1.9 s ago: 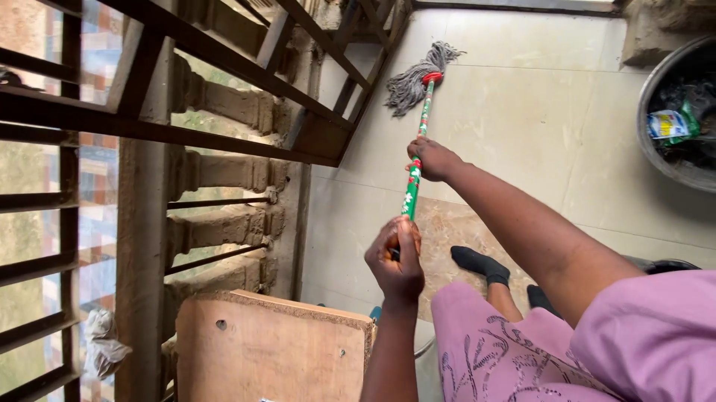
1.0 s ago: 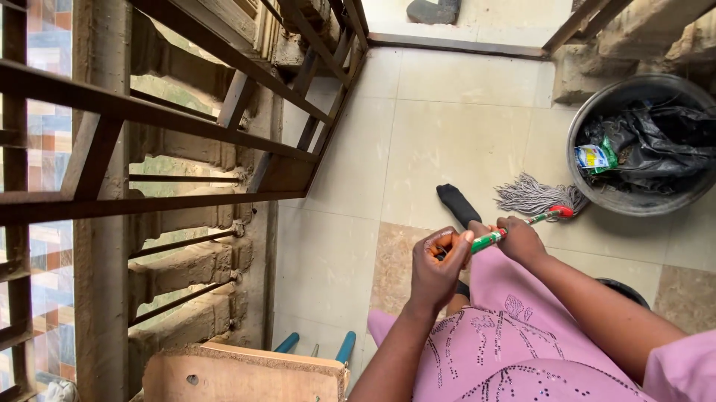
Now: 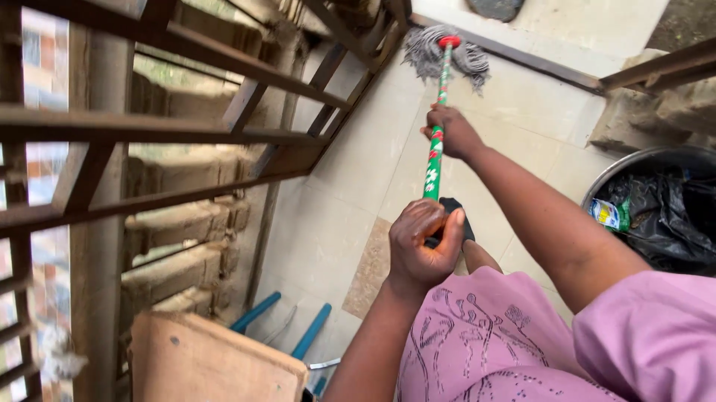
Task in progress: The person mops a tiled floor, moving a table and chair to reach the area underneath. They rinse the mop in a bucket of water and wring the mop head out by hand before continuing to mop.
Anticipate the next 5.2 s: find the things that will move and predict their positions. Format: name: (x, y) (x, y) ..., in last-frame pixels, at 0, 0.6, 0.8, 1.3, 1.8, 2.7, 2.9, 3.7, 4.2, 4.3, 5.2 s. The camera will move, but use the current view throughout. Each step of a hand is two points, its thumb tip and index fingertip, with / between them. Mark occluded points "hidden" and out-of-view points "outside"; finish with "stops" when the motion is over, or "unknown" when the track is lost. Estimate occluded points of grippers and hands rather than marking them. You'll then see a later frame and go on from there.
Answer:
string mop with green floral handle: (441, 106) (407, 227) (406, 269) (315, 346) (262, 352) (304, 369) (327, 389) (282, 390) (225, 357) (220, 359) (244, 289)
left hand: (458, 210)/(441, 234) (434, 352)/(441, 346) outside/(429, 388) outside outside outside outside outside (229, 367)/(233, 371) (224, 372)/(227, 377) outside
right hand: (423, 132)/(434, 128) (427, 223)/(438, 217) (427, 250)/(435, 247) (349, 330)/(352, 323) (305, 355)/(291, 327) (356, 379)/(354, 365) outside/(374, 392) (336, 385)/(334, 370) (276, 352)/(273, 345) (272, 357)/(270, 349) (297, 323)/(303, 305)

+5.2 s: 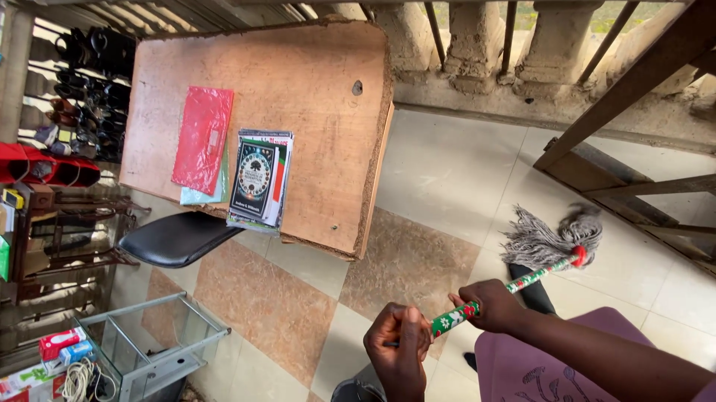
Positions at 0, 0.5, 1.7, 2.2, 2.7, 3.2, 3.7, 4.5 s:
string mop with green floral handle: (520, 284) (426, 190) outside outside outside outside outside outside
left hand: (410, 308)/(418, 328) (440, 261)/(427, 276) outside outside outside outside outside outside
right hand: (450, 301)/(472, 307) (407, 222)/(424, 220) (418, 391)/(416, 376) (432, 401)/(433, 387) (415, 401)/(408, 382) outside outside outside

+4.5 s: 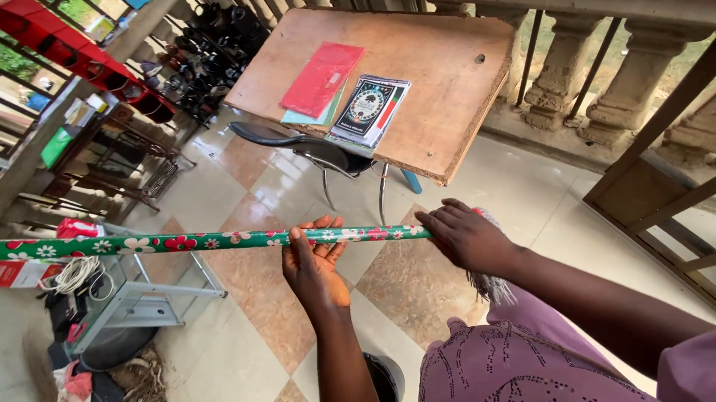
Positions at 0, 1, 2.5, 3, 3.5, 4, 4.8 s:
string mop with green floral handle: (274, 238) (279, 86) (355, 239) (364, 200) (360, 201) (407, 208) (281, 263)
left hand: (292, 230)/(311, 228) (221, 47)/(235, 59) (304, 241)/(304, 252) (348, 206)/(340, 218) (315, 192)/(317, 199) (345, 202)/(346, 211) (244, 260)/(249, 267)
right hand: (428, 243)/(418, 214) (352, 113)/(338, 95) (380, 255)/(385, 251) (380, 212)/(380, 210) (385, 219)/(390, 217) (442, 223)/(446, 220) (316, 282)/(305, 276)

